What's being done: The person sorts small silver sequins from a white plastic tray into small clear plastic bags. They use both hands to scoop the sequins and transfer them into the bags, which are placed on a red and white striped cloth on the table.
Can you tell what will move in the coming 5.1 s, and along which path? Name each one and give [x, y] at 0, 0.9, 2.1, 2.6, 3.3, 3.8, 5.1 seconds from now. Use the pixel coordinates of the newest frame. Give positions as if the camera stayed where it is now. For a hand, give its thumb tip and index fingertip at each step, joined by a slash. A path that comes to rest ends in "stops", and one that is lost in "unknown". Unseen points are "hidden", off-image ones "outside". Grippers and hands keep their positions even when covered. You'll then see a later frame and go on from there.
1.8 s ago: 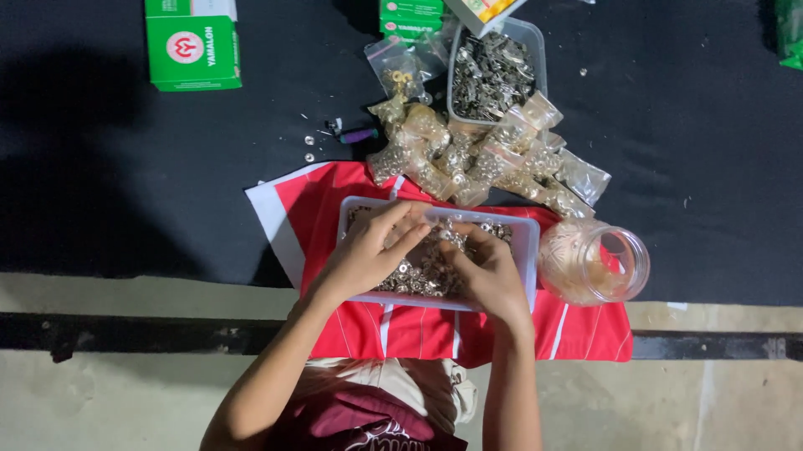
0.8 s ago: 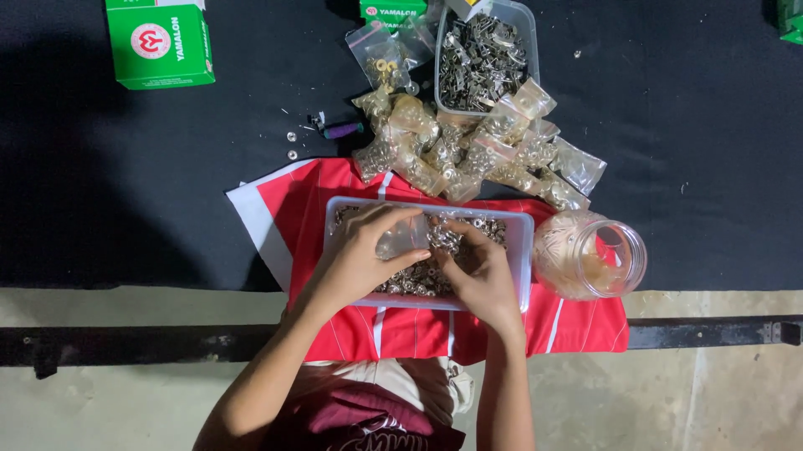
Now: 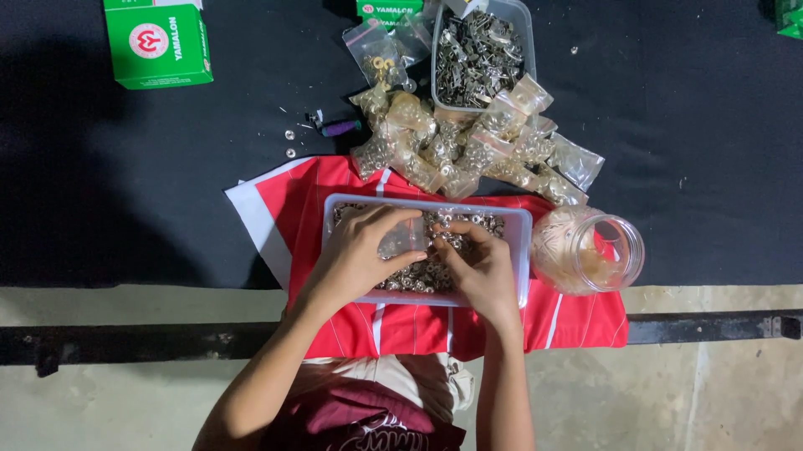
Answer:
small clear zip bag: [401, 238] [394, 224] [415, 204] [437, 217] [443, 241] [442, 228] [393, 202]
handful of silver sequins: [445, 237] [442, 231] [467, 211] [527, 174] [526, 223] [532, 216] [489, 228]
left hand: [416, 256]/[423, 212] [407, 219]/[415, 201] [424, 215]/[446, 190] [470, 274]/[468, 182] [497, 286]/[483, 202] [486, 275]/[478, 184] [437, 249]/[435, 161]
right hand: [439, 248]/[440, 230] [449, 246]/[436, 221] [457, 227]/[449, 214] [518, 200]/[514, 176] [494, 240]/[498, 216] [518, 218]/[500, 208] [478, 253]/[454, 223]

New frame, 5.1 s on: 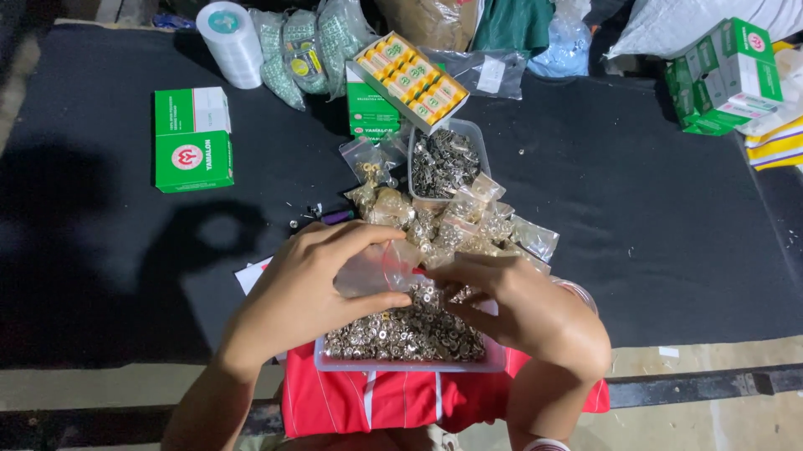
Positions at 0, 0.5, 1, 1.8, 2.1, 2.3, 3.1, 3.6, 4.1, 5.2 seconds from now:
small clear zip bag: [374, 269] [355, 253] [365, 239] [382, 248] [396, 271] [392, 268] [397, 273] [409, 285] stops
handful of silver sequins: hidden hidden hidden [457, 260] [470, 251] [467, 264] [462, 279] stops
left hand: [407, 304]/[403, 240] [326, 206]/[409, 206] [335, 187]/[419, 190] [411, 277]/[413, 191] [422, 307]/[421, 246] [417, 301]/[424, 239] [416, 307]/[421, 245] [428, 319]/[429, 259] stops
right hand: [442, 308]/[423, 286] [405, 330]/[388, 294] [360, 327]/[363, 332] [450, 276]/[438, 252] [468, 267]/[456, 242] [463, 278]/[449, 259] [454, 297]/[432, 277] [452, 295]/[455, 271] [445, 294]/[436, 273] [439, 298]/[446, 273]

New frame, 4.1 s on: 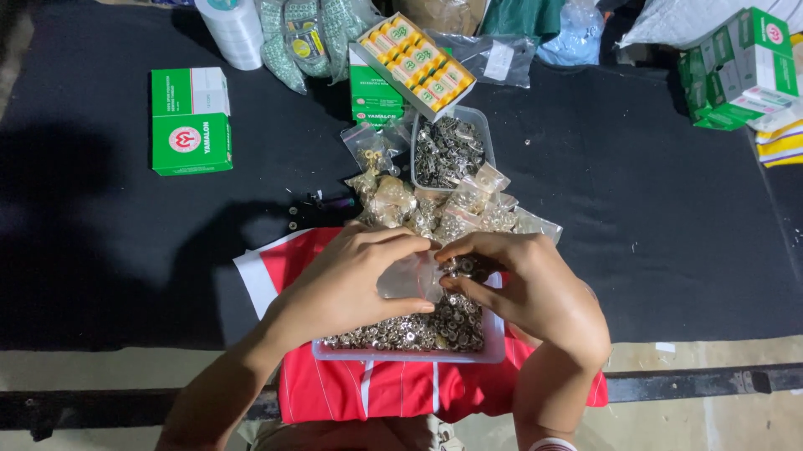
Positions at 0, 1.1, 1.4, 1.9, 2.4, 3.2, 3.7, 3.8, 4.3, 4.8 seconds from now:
small clear zip bag: [409, 278] [409, 276] [408, 277] [409, 272] [403, 271] [404, 274] [406, 277] [406, 279] [400, 273] [395, 266]
left hand: [433, 311]/[429, 251] [434, 311]/[431, 250] [433, 311]/[428, 253] [431, 308]/[429, 242] [425, 305]/[427, 243] [427, 310]/[422, 245] [429, 314]/[423, 245] [429, 317]/[424, 250] [422, 312]/[422, 237] [401, 260]/[438, 244]
right hand: [446, 285]/[436, 264] [439, 288]/[447, 263] [446, 279]/[441, 265] [448, 279]/[446, 260] [445, 289]/[443, 264] [463, 272]/[443, 265] [461, 270]/[443, 267] [462, 274]/[446, 266] [467, 273]/[460, 254] [460, 280]/[456, 271]

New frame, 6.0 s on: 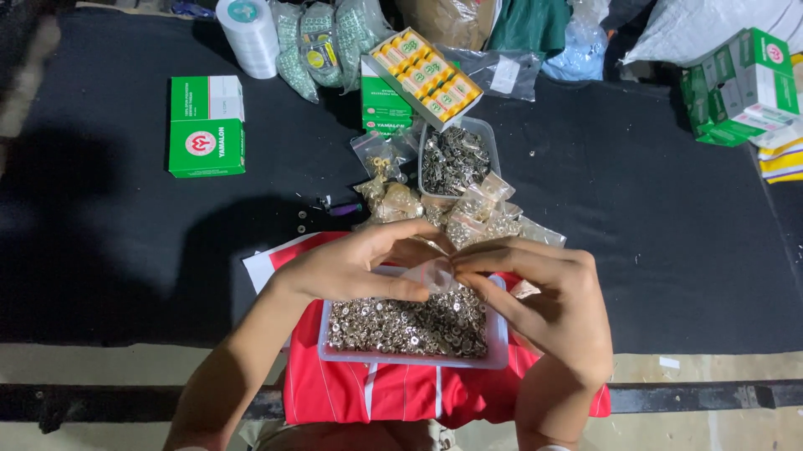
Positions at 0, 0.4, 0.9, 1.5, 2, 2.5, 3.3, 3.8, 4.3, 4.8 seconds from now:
small clear zip bag: [420, 274] [363, 199] [371, 212] [377, 218] [413, 239] [412, 262] [417, 265] stops
left hand: [426, 297]/[455, 245] [344, 162]/[402, 170] [358, 170]/[413, 180] [369, 175]/[422, 191] [428, 259]/[443, 202] [428, 305]/[446, 239] [433, 302]/[449, 240] stops
right hand: [462, 281]/[456, 271] [417, 317]/[405, 299] [361, 321]/[342, 310] [376, 320]/[380, 334] [466, 277]/[454, 259] [466, 271]/[454, 255] [470, 270]/[456, 253] [463, 283]/[458, 260] [462, 287]/[457, 256] [469, 285]/[461, 257]

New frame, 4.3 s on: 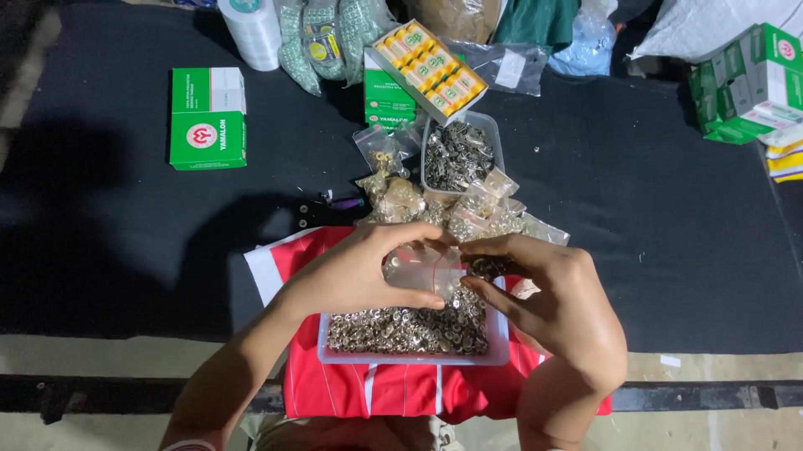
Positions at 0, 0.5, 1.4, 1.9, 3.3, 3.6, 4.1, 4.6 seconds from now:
right hand: [466, 285]/[460, 253] [472, 283]/[464, 254] [477, 285]/[470, 271] [477, 284]/[471, 273] [471, 279]/[461, 261] [466, 286]/[460, 262] [456, 293]/[463, 265] [492, 269]/[482, 250]

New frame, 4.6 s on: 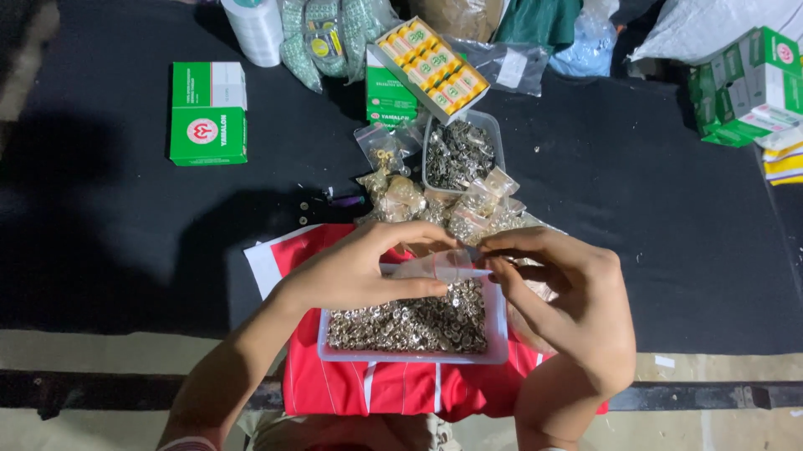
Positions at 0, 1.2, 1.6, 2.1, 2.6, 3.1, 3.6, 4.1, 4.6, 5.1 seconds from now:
small clear zip bag: [433, 267] [439, 276] [441, 271] [369, 197] [367, 212] [357, 221] [394, 259] [375, 264] [375, 281] [382, 302]
left hand: [445, 292]/[461, 252] [436, 279]/[466, 248] [439, 279]/[465, 251] [336, 149]/[405, 162] [353, 184]/[411, 178] [368, 245]/[387, 168] [390, 259]/[392, 233] [375, 268]/[400, 245] [381, 294]/[401, 266] [394, 328]/[406, 287]
right hand: [497, 266]/[487, 247] [512, 258]/[506, 245] [505, 285]/[506, 253] [461, 313]/[440, 276] [433, 317]/[430, 295] [368, 328]/[392, 288] [391, 307]/[395, 294] [341, 346]/[347, 303] [378, 329]/[371, 318] [409, 312]/[413, 288]

